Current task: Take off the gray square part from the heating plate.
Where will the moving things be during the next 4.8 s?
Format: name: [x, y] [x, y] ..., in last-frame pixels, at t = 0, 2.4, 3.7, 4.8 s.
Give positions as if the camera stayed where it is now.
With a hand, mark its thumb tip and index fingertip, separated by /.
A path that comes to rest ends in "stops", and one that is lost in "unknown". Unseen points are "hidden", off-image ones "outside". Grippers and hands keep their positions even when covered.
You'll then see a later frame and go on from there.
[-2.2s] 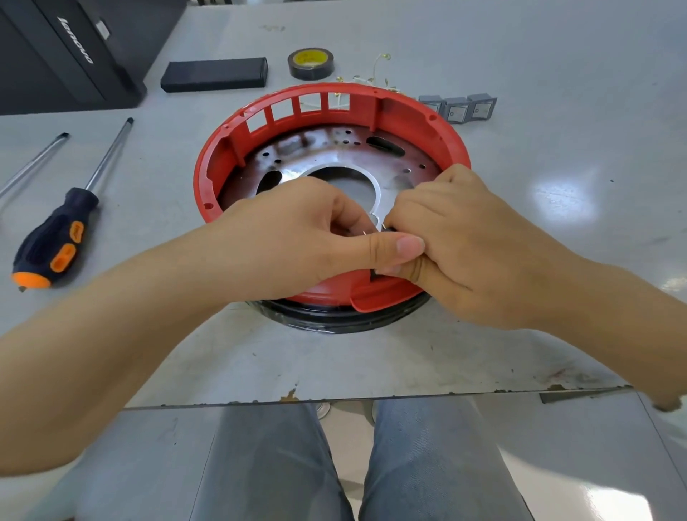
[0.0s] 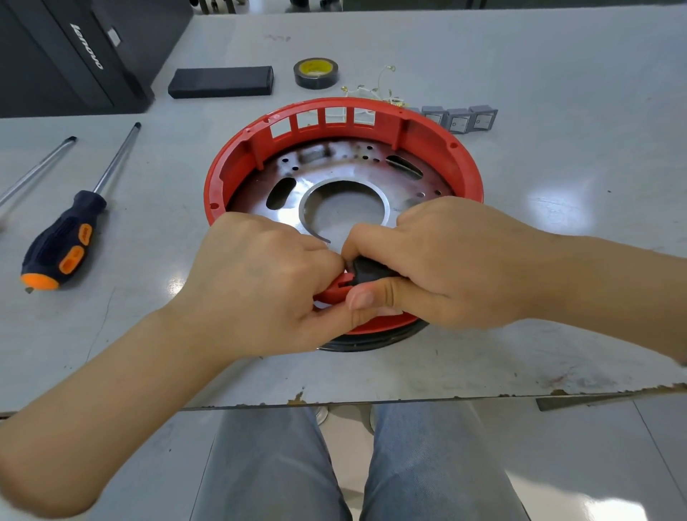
round metal heating plate with red rim: [343, 218] [347, 215] [350, 232] [348, 235]
small black power socket: [371, 271] [390, 242] [442, 84] [428, 101]
left hand: [368, 271]/[301, 291] [392, 257]/[336, 253] [329, 135]/[340, 91] [311, 131]/[331, 115]
right hand: [356, 277]/[372, 277] [347, 234]/[371, 246] [436, 78]/[436, 75] [313, 229]/[319, 241]

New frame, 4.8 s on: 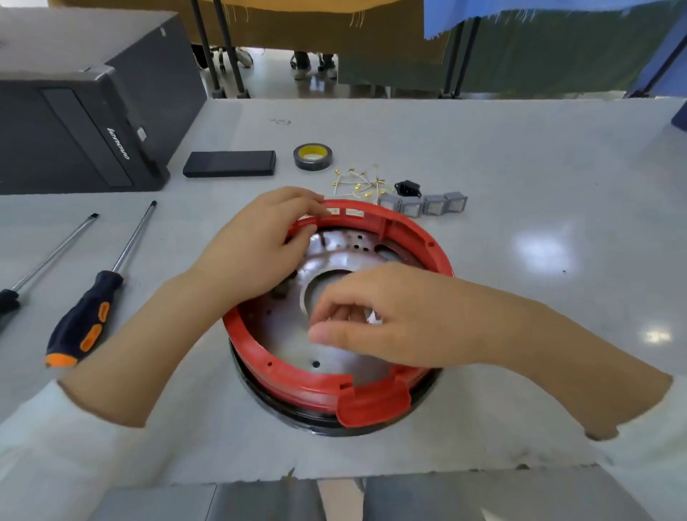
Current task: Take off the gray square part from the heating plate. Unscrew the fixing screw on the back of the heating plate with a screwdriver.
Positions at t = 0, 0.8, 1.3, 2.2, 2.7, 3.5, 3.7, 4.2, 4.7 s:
round metal heating plate with red rim: [338, 312] [331, 345] [336, 336] [354, 292] [348, 314] [346, 310] [342, 309] [346, 310] [348, 310]
navy and orange screwdriver: [104, 288] [104, 288] [104, 288] [104, 288] [104, 288] [104, 288] [113, 261] [118, 264] [188, 226]
left hand: [307, 225]/[324, 211] [221, 295]/[229, 218] [230, 289]/[243, 215] [240, 195]/[262, 221] [259, 233]/[247, 260] [233, 212]/[242, 248] [167, 246]/[170, 233] [114, 278]/[136, 248] [188, 206]/[202, 159]
right hand: [307, 329]/[312, 330] [313, 485]/[312, 410] [336, 464]/[327, 412] [447, 189]/[419, 207] [423, 231]/[425, 272] [380, 237]/[373, 218] [335, 277]/[331, 264] [356, 266]/[339, 251] [350, 267]/[335, 240]

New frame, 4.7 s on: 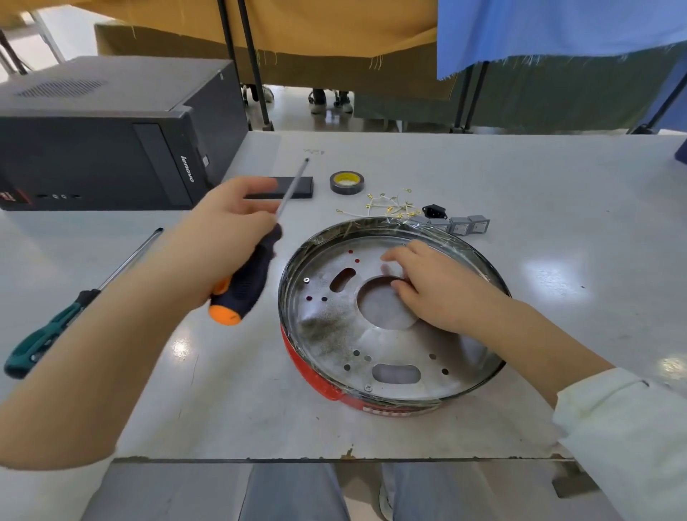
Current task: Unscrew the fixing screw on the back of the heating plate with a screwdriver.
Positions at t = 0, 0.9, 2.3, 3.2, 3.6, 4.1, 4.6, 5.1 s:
navy and orange screwdriver: [267, 236] [415, 114] [387, 120] [363, 128] [352, 128] [350, 124] stops
left hand: [269, 219]/[281, 182] [384, 138]/[422, 114] [314, 232]/[329, 227] [311, 234]/[334, 225] [315, 234]/[335, 226] [322, 234]/[338, 226] stops
right hand: [391, 277]/[377, 253] [404, 178]/[403, 197] [356, 110]/[374, 143] [331, 121]/[347, 145] [315, 118]/[340, 142] [309, 113]/[339, 141] [308, 121]/[333, 147] [316, 138]/[345, 149]

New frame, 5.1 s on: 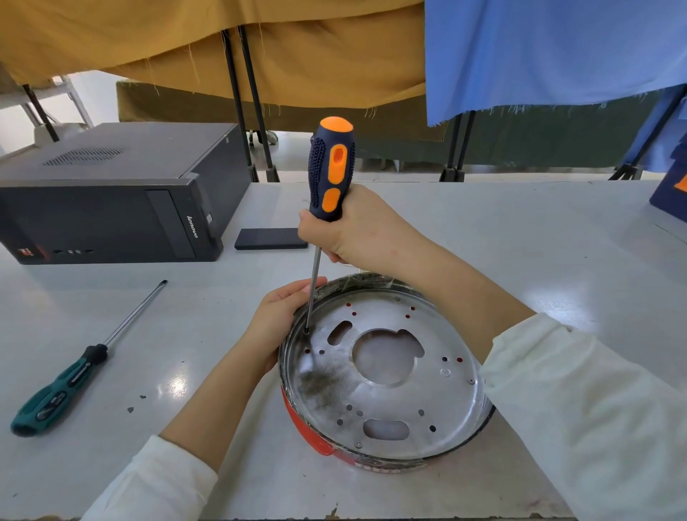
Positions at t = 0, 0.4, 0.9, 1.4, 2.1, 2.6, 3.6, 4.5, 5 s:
navy and orange screwdriver: [324, 216] [324, 218] [312, 211] [319, 212] [318, 212] [311, 208] [337, 216] [341, 216] [333, 216]
right hand: [301, 218]/[325, 229] [300, 228]/[329, 232] [292, 228]/[318, 235] [281, 206]/[321, 214] [300, 221]/[321, 209] [296, 204]/[313, 203] [323, 219]/[325, 212] [305, 204]/[341, 214] [313, 238]/[316, 228]

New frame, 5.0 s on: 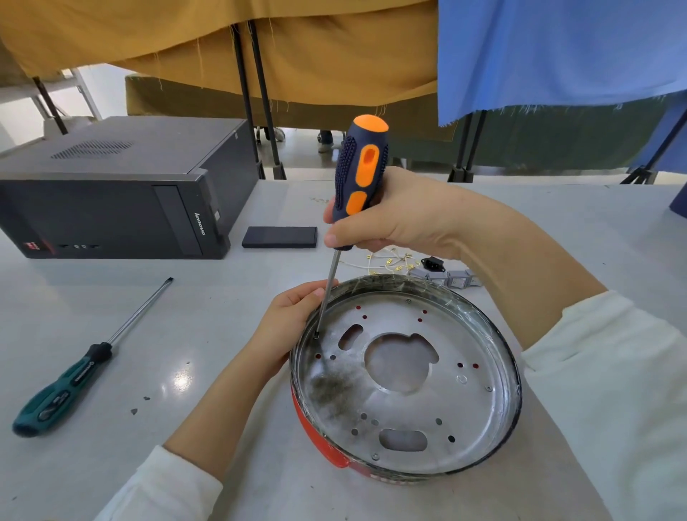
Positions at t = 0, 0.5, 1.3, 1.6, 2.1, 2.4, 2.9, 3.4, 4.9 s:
right hand: [327, 241]/[331, 230] [305, 211]/[344, 222] [315, 214]/[354, 216] [339, 233]/[336, 231] [344, 236]/[347, 236] [309, 227]/[334, 239] [344, 236]/[341, 234] [349, 238]/[345, 233] [294, 218]/[321, 238]

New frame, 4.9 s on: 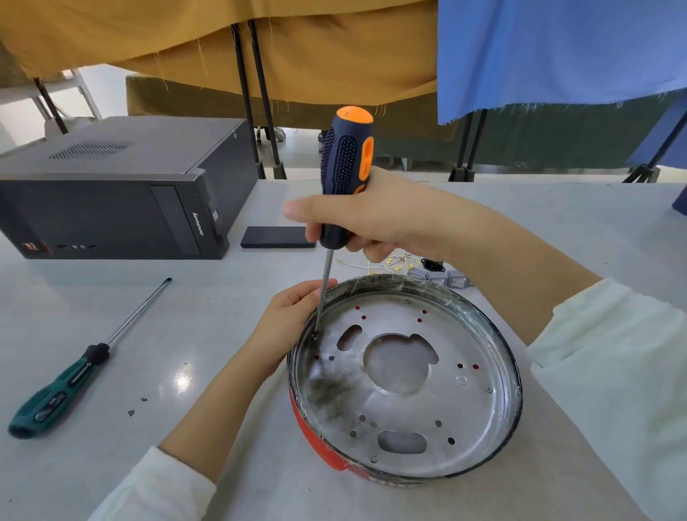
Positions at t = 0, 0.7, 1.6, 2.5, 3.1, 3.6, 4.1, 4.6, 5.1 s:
navy and orange screwdriver: [339, 216] [339, 225] [346, 213] [350, 213] [358, 218] [361, 221] [385, 219] [403, 223] [393, 223]
left hand: [325, 289]/[340, 282] [324, 288]/[341, 281] [324, 287]/[343, 284] [324, 286]/[343, 280] [324, 286]/[344, 281] [326, 288]/[346, 284] [315, 336]/[323, 332] [327, 325]/[318, 328] [320, 330]/[316, 327]
right hand: [290, 217]/[318, 238] [287, 237]/[332, 247] [340, 240]/[323, 232] [345, 233]/[336, 227] [316, 221]/[339, 235] [326, 229]/[352, 233] [371, 231]/[366, 216] [387, 226]/[387, 221] [364, 229]/[376, 228]

